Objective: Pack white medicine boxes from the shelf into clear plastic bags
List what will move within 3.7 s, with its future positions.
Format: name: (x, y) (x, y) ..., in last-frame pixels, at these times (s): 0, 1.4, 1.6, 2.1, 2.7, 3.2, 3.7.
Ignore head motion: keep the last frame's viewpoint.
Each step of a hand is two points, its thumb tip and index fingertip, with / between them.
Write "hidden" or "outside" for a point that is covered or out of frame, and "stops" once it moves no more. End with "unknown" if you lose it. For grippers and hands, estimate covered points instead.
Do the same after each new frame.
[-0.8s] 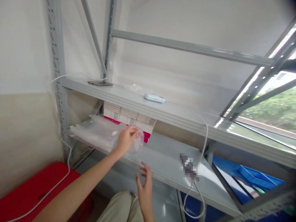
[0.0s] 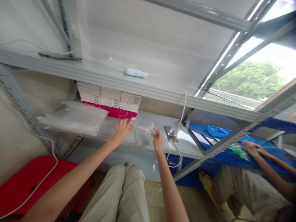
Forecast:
clear plastic bag: (143, 134) (138, 134) (141, 136) (140, 136) (133, 141) (138, 134) (132, 138)
left hand: (132, 129)/(133, 119) (134, 145)/(139, 144) (129, 140)/(134, 138) (139, 148)/(140, 150) (143, 153)/(146, 150) (130, 141)/(130, 136) (132, 146)/(136, 142)
right hand: (155, 136)/(153, 129) (152, 143)/(155, 139) (154, 141)/(156, 140) (154, 140)/(155, 146) (151, 143)/(152, 143) (152, 144)/(153, 145) (147, 143)/(149, 146)

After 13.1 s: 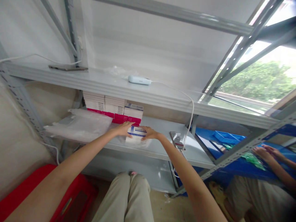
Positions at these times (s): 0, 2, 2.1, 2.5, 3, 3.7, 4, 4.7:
left hand: (132, 138)/(135, 124) (128, 142)/(124, 140) (128, 143)/(124, 142) (125, 136)/(124, 138) (130, 128)/(128, 128) (127, 132)/(127, 134) (126, 130)/(125, 131) (136, 123)/(133, 125)
right hand: (143, 142)/(140, 127) (147, 140)/(150, 144) (146, 140)/(150, 144) (151, 139)/(153, 142) (149, 133)/(149, 134) (149, 133)/(148, 134) (150, 130)/(148, 131) (146, 128)/(144, 130)

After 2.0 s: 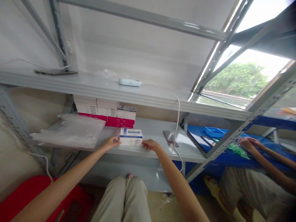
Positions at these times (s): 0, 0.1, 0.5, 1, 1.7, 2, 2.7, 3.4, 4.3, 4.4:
clear plastic bag: (130, 144) (131, 144) (131, 144) (131, 143) (131, 142) (131, 141) (131, 139) (130, 137) stops
left hand: (122, 143)/(118, 143) (122, 145)/(118, 144) (119, 138)/(118, 140) (123, 129)/(121, 130) (121, 134)/(121, 136) (120, 133)/(119, 134) (129, 124)/(127, 127) (111, 132)/(113, 127) (133, 129)/(134, 124) (131, 134)/(133, 124)
right hand: (141, 140)/(144, 144) (141, 141)/(145, 145) (145, 139)/(147, 141) (143, 133)/(143, 135) (143, 134)/(142, 135) (144, 131)/(142, 132) (140, 129)/(138, 131) (151, 128)/(150, 132) (136, 123)/(134, 120) (137, 123)/(137, 119)

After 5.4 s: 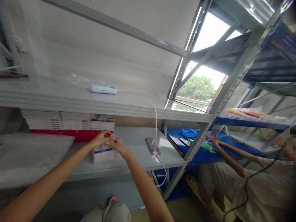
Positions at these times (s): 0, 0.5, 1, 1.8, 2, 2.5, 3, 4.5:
clear plastic bag: (105, 153) (105, 153) (106, 153) (104, 153) (104, 152) (106, 150) (107, 150) (147, 128)
stack of white medicine boxes: (104, 154) (104, 154) (104, 154) (104, 154) (104, 154) (103, 151) (106, 151) (146, 128)
left hand: (113, 138)/(111, 137) (105, 140)/(105, 140) (109, 143)/(110, 143) (107, 143)/(108, 143) (103, 140)/(105, 141) (95, 138)/(96, 138) (97, 163)/(94, 155) (119, 148)/(121, 145)
right hand: (107, 142)/(106, 141) (109, 138)/(109, 143) (109, 140)/(109, 145) (111, 146)/(109, 145) (111, 147)/(109, 146) (114, 156)/(114, 150) (115, 156)/(116, 137) (146, 129)/(154, 128)

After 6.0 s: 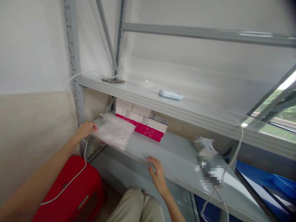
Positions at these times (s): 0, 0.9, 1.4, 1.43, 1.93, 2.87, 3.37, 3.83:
clear plastic bag: (115, 130) (160, 156) (159, 157) (159, 156) (157, 162) (156, 164) (161, 175) (171, 173)
left hand: (98, 128)/(97, 129) (146, 165)/(154, 147) (111, 139)/(121, 135) (111, 139)/(120, 134) (109, 134)/(115, 131) (108, 142)/(113, 131) (162, 172)/(158, 169) (163, 159)/(158, 163)
right hand: (150, 166)/(147, 160) (175, 165)/(170, 154) (171, 170)/(167, 160) (171, 170)/(167, 161) (170, 176)/(165, 166) (168, 173)/(163, 169) (172, 164)/(169, 165) (185, 183)/(177, 170)

